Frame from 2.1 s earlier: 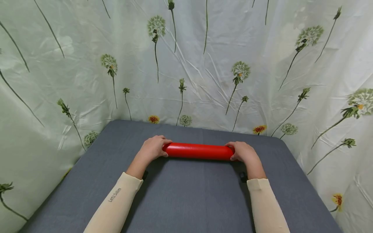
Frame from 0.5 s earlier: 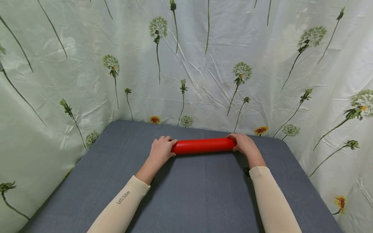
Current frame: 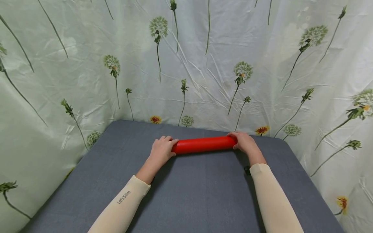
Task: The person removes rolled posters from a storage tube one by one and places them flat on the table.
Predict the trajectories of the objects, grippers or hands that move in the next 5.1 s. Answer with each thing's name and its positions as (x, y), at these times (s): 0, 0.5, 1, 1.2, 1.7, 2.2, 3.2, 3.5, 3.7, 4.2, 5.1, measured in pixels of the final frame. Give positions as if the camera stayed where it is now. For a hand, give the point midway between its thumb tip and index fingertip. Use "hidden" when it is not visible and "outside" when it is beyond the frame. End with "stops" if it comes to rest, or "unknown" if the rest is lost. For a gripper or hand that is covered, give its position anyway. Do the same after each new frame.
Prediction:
left hand: (175, 148) (174, 148) (174, 148) (174, 148) (174, 148) (174, 148) (174, 148) (174, 148) (174, 148) (174, 148) (163, 137)
right hand: (230, 142) (229, 141) (224, 140) (220, 139) (210, 138) (201, 139) (183, 144) (179, 146) stops

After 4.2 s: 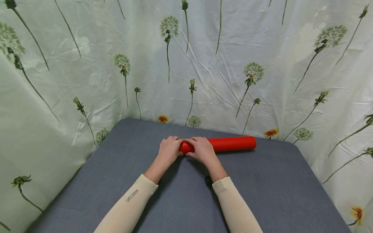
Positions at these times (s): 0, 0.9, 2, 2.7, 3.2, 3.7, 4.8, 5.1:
red storage tube: (213, 145) (215, 145) (217, 145) (218, 145) (219, 145) (221, 146) (225, 146) (226, 146)
left hand: (181, 148) (170, 136) (172, 147) (172, 149) stops
right hand: (184, 148) (186, 146) (188, 146) (189, 147) (191, 147) (192, 147) unknown

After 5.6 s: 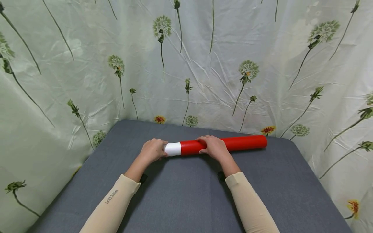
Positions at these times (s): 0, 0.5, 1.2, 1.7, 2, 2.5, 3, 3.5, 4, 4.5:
red storage tube: (224, 144) (226, 145) (228, 145) (228, 145) (230, 145) (232, 145) (235, 145) (237, 146) stops
right hand: (196, 147) (197, 147) (200, 147) (200, 147) (202, 147) (204, 147) (207, 147) (208, 147) unknown

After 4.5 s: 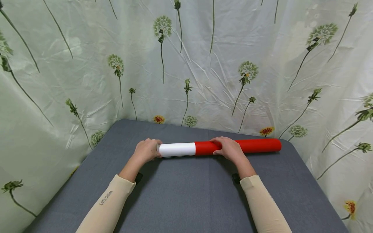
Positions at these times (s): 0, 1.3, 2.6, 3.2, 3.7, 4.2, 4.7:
red storage tube: (239, 147) (240, 146) (243, 147) (245, 147) (247, 147) stops
right hand: (211, 148) (212, 148) (215, 148) (217, 148) (219, 148) (221, 148) (222, 148)

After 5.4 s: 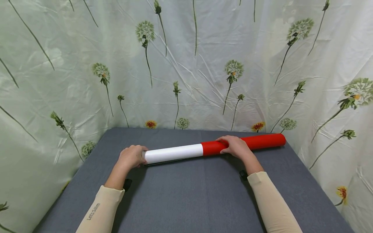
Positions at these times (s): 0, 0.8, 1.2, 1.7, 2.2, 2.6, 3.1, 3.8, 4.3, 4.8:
red storage tube: (244, 144) (246, 144) (247, 144) (250, 144) (252, 144) (253, 145) (256, 145) (257, 145) stops
left hand: (145, 159) (144, 159) (143, 159) (142, 159) (141, 159) (141, 159) (140, 159) (139, 159) (138, 159) (135, 159)
right hand: (217, 147) (219, 147) (220, 148) (223, 148) (225, 148) (226, 147) (228, 147) (229, 147) stops

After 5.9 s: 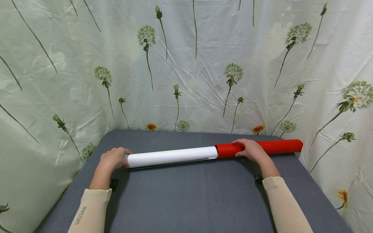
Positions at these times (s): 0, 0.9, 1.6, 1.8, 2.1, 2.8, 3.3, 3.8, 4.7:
red storage tube: (260, 148) (260, 152) (259, 152) (259, 152) (259, 152) (259, 153) (253, 152) (243, 149) (224, 145)
white rolled poster: (172, 157) (172, 163) (172, 163) (172, 163) (173, 164) (173, 163) (174, 163) (178, 163) (192, 163)
left hand: (127, 161) (128, 158) (129, 157) (128, 158) (128, 158) (128, 158) (129, 159) (134, 160) (147, 162)
right hand: (233, 151) (228, 146) (248, 147) (265, 151) (285, 157) (290, 159) (283, 157) (272, 154) (251, 148)

